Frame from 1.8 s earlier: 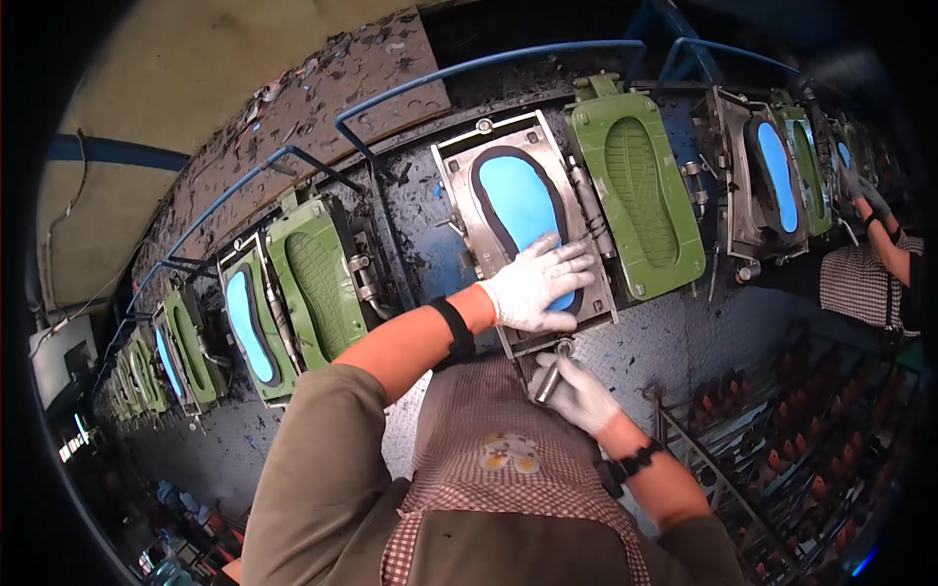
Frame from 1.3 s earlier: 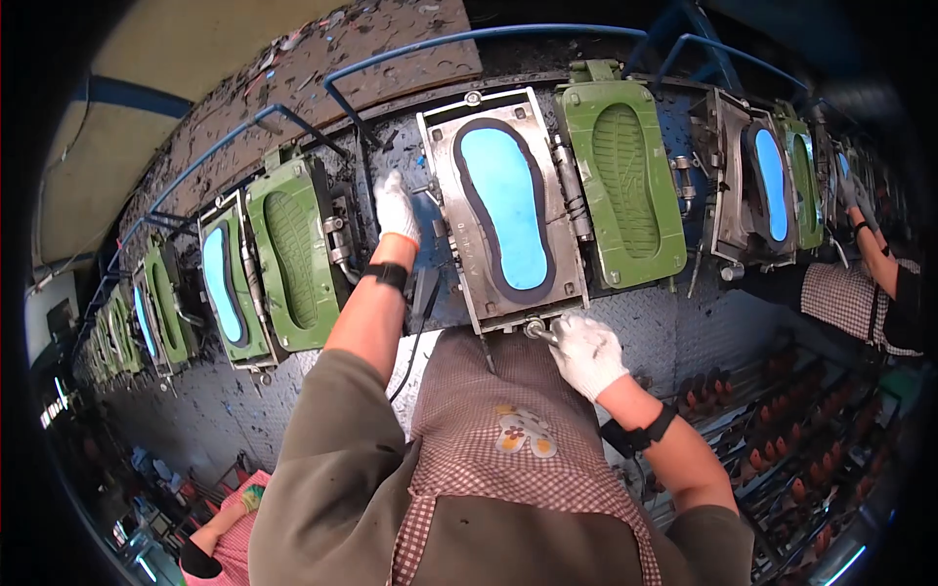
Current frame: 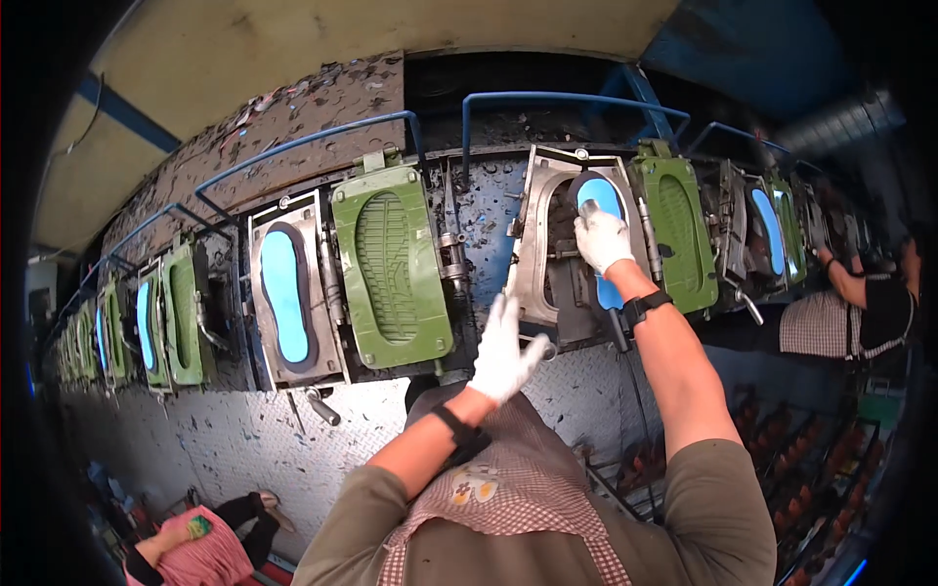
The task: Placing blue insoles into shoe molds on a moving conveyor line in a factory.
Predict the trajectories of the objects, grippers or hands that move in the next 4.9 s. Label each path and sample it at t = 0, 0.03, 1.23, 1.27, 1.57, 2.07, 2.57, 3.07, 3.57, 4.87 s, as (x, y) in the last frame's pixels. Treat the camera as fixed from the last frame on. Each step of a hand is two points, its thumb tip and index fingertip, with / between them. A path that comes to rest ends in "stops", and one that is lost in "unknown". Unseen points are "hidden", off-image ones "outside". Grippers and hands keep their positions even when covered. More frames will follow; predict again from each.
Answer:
blue insole with black rim: (604, 242) (605, 240) (597, 251) (598, 250) (594, 258) (593, 250) (584, 249) (578, 258) (587, 255) (641, 239)
hinged metal mold frame with lever: (564, 249) (568, 249) (603, 251) (603, 251) (603, 251) (603, 251) (598, 253) (598, 255) (611, 246) (611, 246)
hinged metal mold frame with lever: (747, 230) (747, 230) (747, 230) (747, 230) (747, 230) (747, 230) (747, 230) (747, 230) (747, 230) (768, 240)
left hand: (526, 343)/(496, 302) (538, 326)/(502, 289) (616, 320)/(620, 296) (615, 321)/(620, 298) (615, 324)/(618, 308) (625, 323)/(641, 291) (621, 323)/(641, 286) (483, 247)/(507, 246) (615, 224)/(609, 201) (757, 294)/(729, 275)
right hand: (578, 217)/(585, 216) (579, 218)/(586, 216) (579, 232)/(585, 201) (578, 226)/(584, 198) (574, 209)/(583, 195) (607, 383)/(611, 394) (617, 383)/(620, 376) (628, 362)/(633, 364) (728, 334)/(725, 324) (756, 210)/(750, 205)

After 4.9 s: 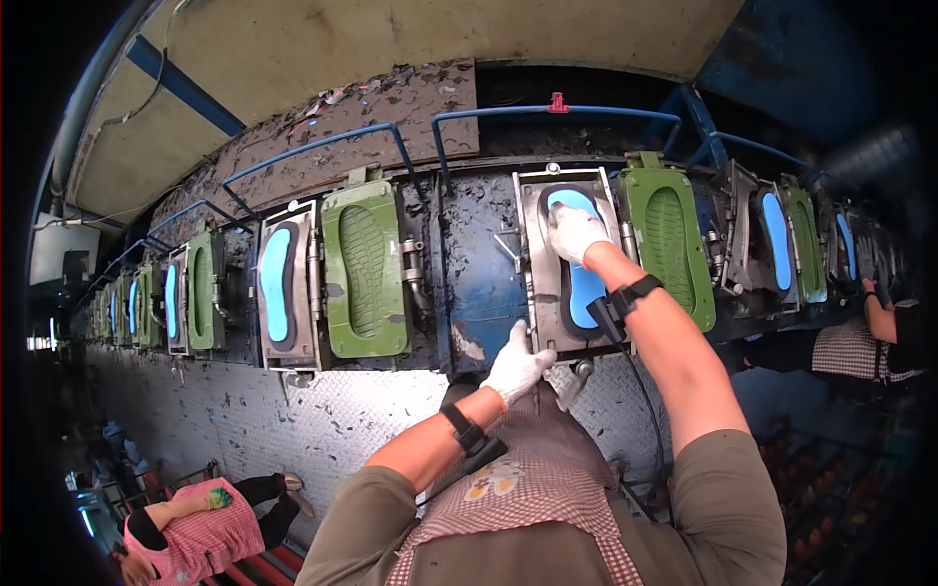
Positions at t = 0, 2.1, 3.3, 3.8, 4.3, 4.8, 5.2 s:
blue insole with black rim: (580, 259) (572, 258) (600, 253) stops
hinged metal mold frame with lever: (569, 264) (565, 271) (589, 255) stops
hinged metal mold frame with lever: (753, 239) (753, 239) (774, 237) (769, 246) (782, 243) stops
left hand: (541, 347)/(508, 315) (578, 347)/(609, 313) (747, 319)/(749, 287) (757, 315)/(726, 292) (762, 301)/(770, 273) (767, 295)/(769, 280) (762, 304)/(769, 287)
right hand: (554, 218)/(556, 212) (588, 409)/(599, 409) (751, 214)/(747, 227) (754, 219)/(752, 216) (762, 259)/(759, 239) (775, 285)/(772, 279) (748, 222)/(751, 204)

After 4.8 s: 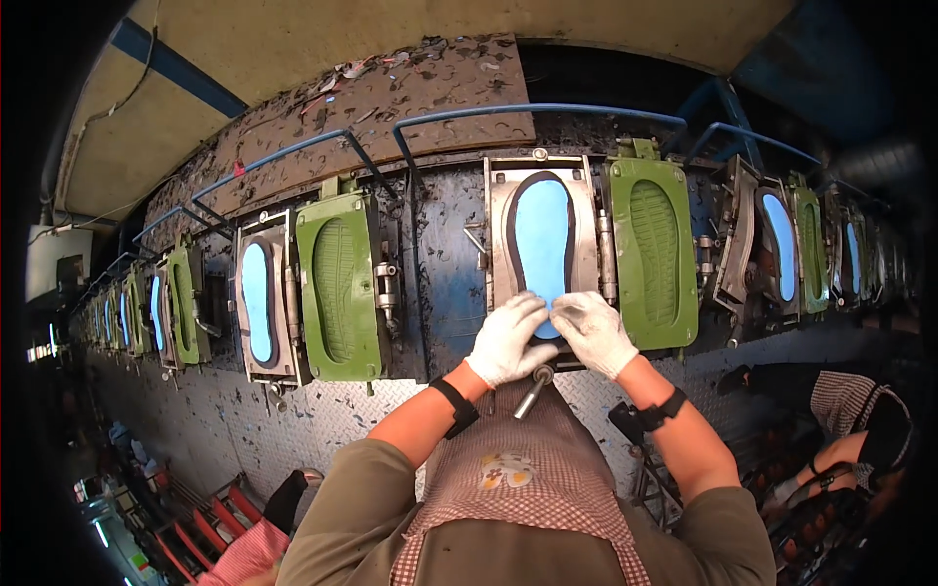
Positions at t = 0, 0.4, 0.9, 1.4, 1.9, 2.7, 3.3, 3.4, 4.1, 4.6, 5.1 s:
blue insole with black rim: (542, 252) (555, 256) (565, 261) (543, 250) (551, 257) (523, 266) (546, 251) stops
left hand: (546, 334)/(547, 311) (549, 343)/(556, 321) (556, 341)/(564, 323) (553, 341)/(582, 307) (461, 263)/(485, 272) (566, 201)/(557, 185) (732, 314)/(732, 290) (724, 288)/(702, 266) (762, 307)/(763, 270) (776, 304)/(776, 286) (776, 313)/(781, 295)
right hand: (557, 319)/(561, 309) (527, 223)/(540, 194) (552, 209)/(568, 186) (562, 409)/(566, 404) (572, 381)/(578, 372) (750, 338)/(751, 330) (758, 217)/(758, 213) (756, 216)/(755, 211) (777, 243)/(770, 225) (788, 293)/(785, 287) (757, 213)/(755, 204)

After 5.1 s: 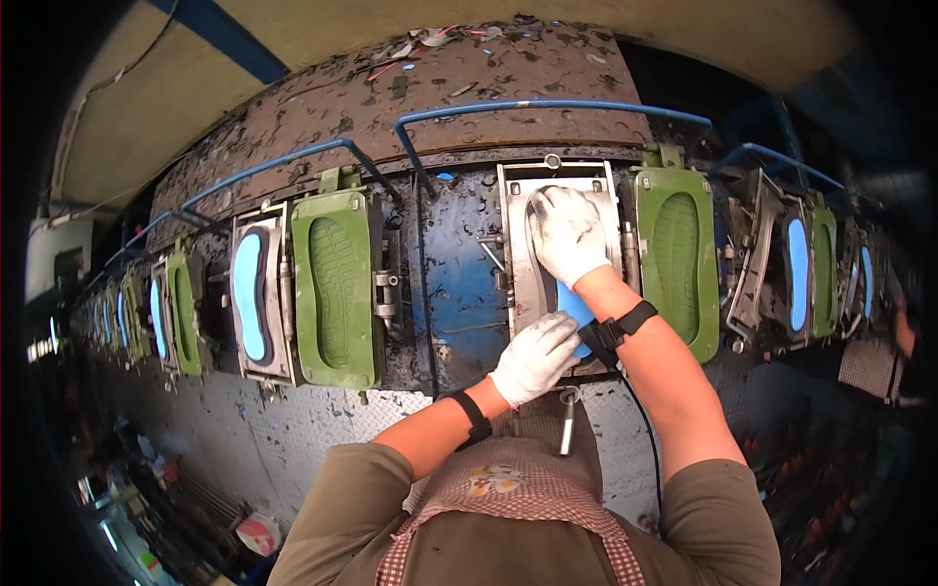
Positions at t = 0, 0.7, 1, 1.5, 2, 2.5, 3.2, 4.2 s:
blue insole with black rim: (566, 275) (567, 265) (559, 270) (559, 270) (566, 264) (559, 277) (678, 282) (678, 282)
hinged metal mold frame with lever: (767, 264) (767, 264) (767, 264) (767, 264) (767, 264) (767, 264) (778, 274) (784, 275)
left hand: (575, 360)/(579, 337) (572, 360)/(610, 329) (512, 239)/(519, 229) (485, 323)/(481, 310) (594, 323)/(589, 279) (582, 217)/(565, 193) (763, 331)/(736, 303) (787, 328)/(789, 314)
right hand: (539, 218)/(541, 206) (593, 415)/(603, 417) (592, 390)/(605, 403) (645, 382)/(643, 372) (671, 373)/(668, 366) (774, 304)/(774, 300) (777, 247)/(775, 242) (792, 321)/(790, 312)

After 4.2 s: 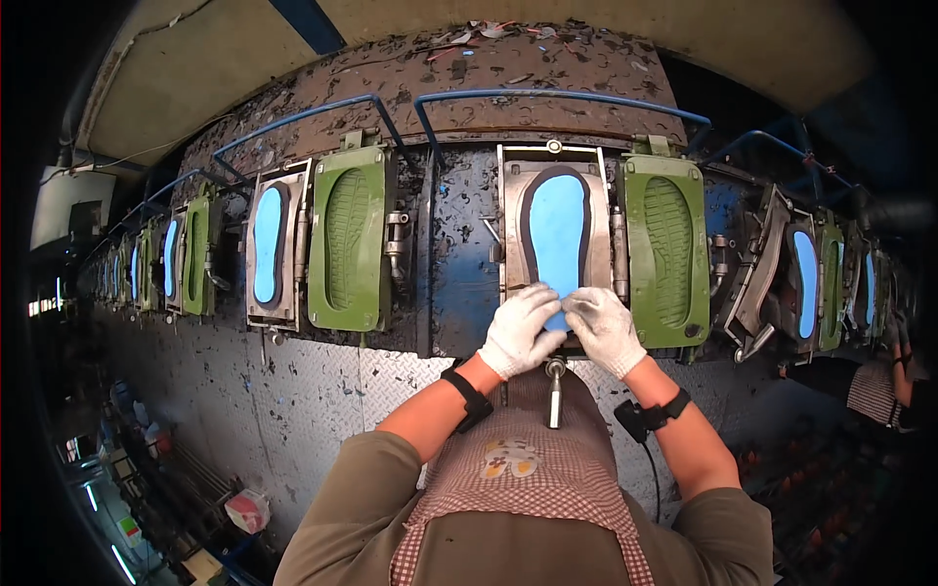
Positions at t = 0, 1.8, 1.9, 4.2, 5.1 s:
blue insole with black rim: (557, 249) (565, 253) (561, 252) (610, 251) (610, 251)
hinged metal mold frame with lever: (555, 249) (555, 258) (551, 256) (600, 253) (600, 253)
left hand: (558, 324)/(560, 304) (548, 236)/(546, 214) (579, 227)/(577, 197) (795, 324)/(796, 312) (792, 346)/(801, 329)
right hand: (570, 315)/(572, 302) (582, 373)/(586, 368) (580, 373)/(585, 369) (803, 317)/(803, 311) (819, 269)/(813, 254)

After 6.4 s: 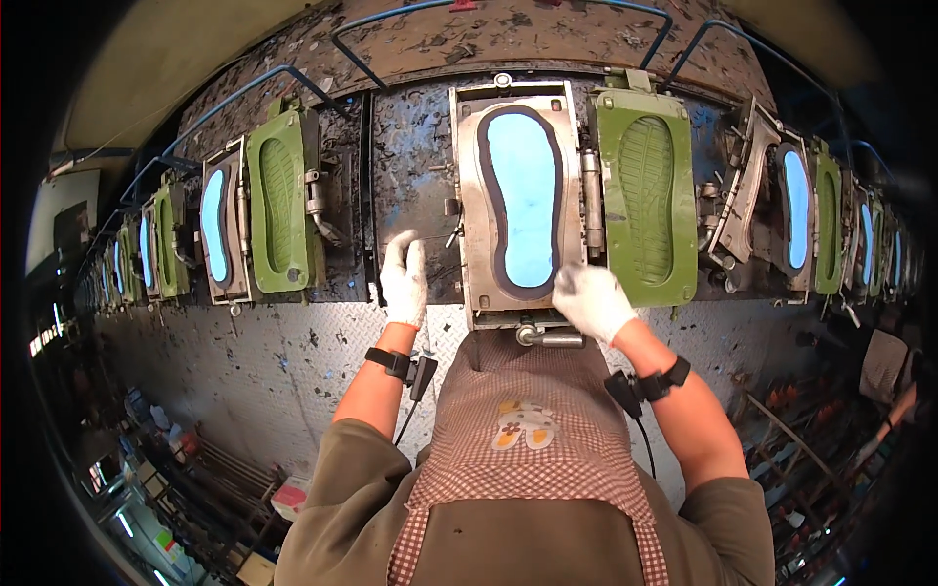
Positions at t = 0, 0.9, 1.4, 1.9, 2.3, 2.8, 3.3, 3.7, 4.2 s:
hinged metal mold frame with lever: (762, 198) (762, 198) (756, 196) (773, 211) (788, 216) stops
left hand: (419, 244)/(420, 239) (549, 147)/(535, 122) (726, 236)/(704, 204) (771, 280)/(731, 241) (777, 280)/(789, 249) (782, 245)/(778, 239) (789, 286)/(794, 270) stops
right hand: (560, 280)/(566, 278) (767, 268)/(772, 258) (771, 176)/(771, 173) (808, 195)/(805, 177) (789, 282)/(793, 251) (790, 235)/(790, 237) (797, 185)/(795, 196) (798, 183)/(796, 184) (774, 175)/(780, 159)

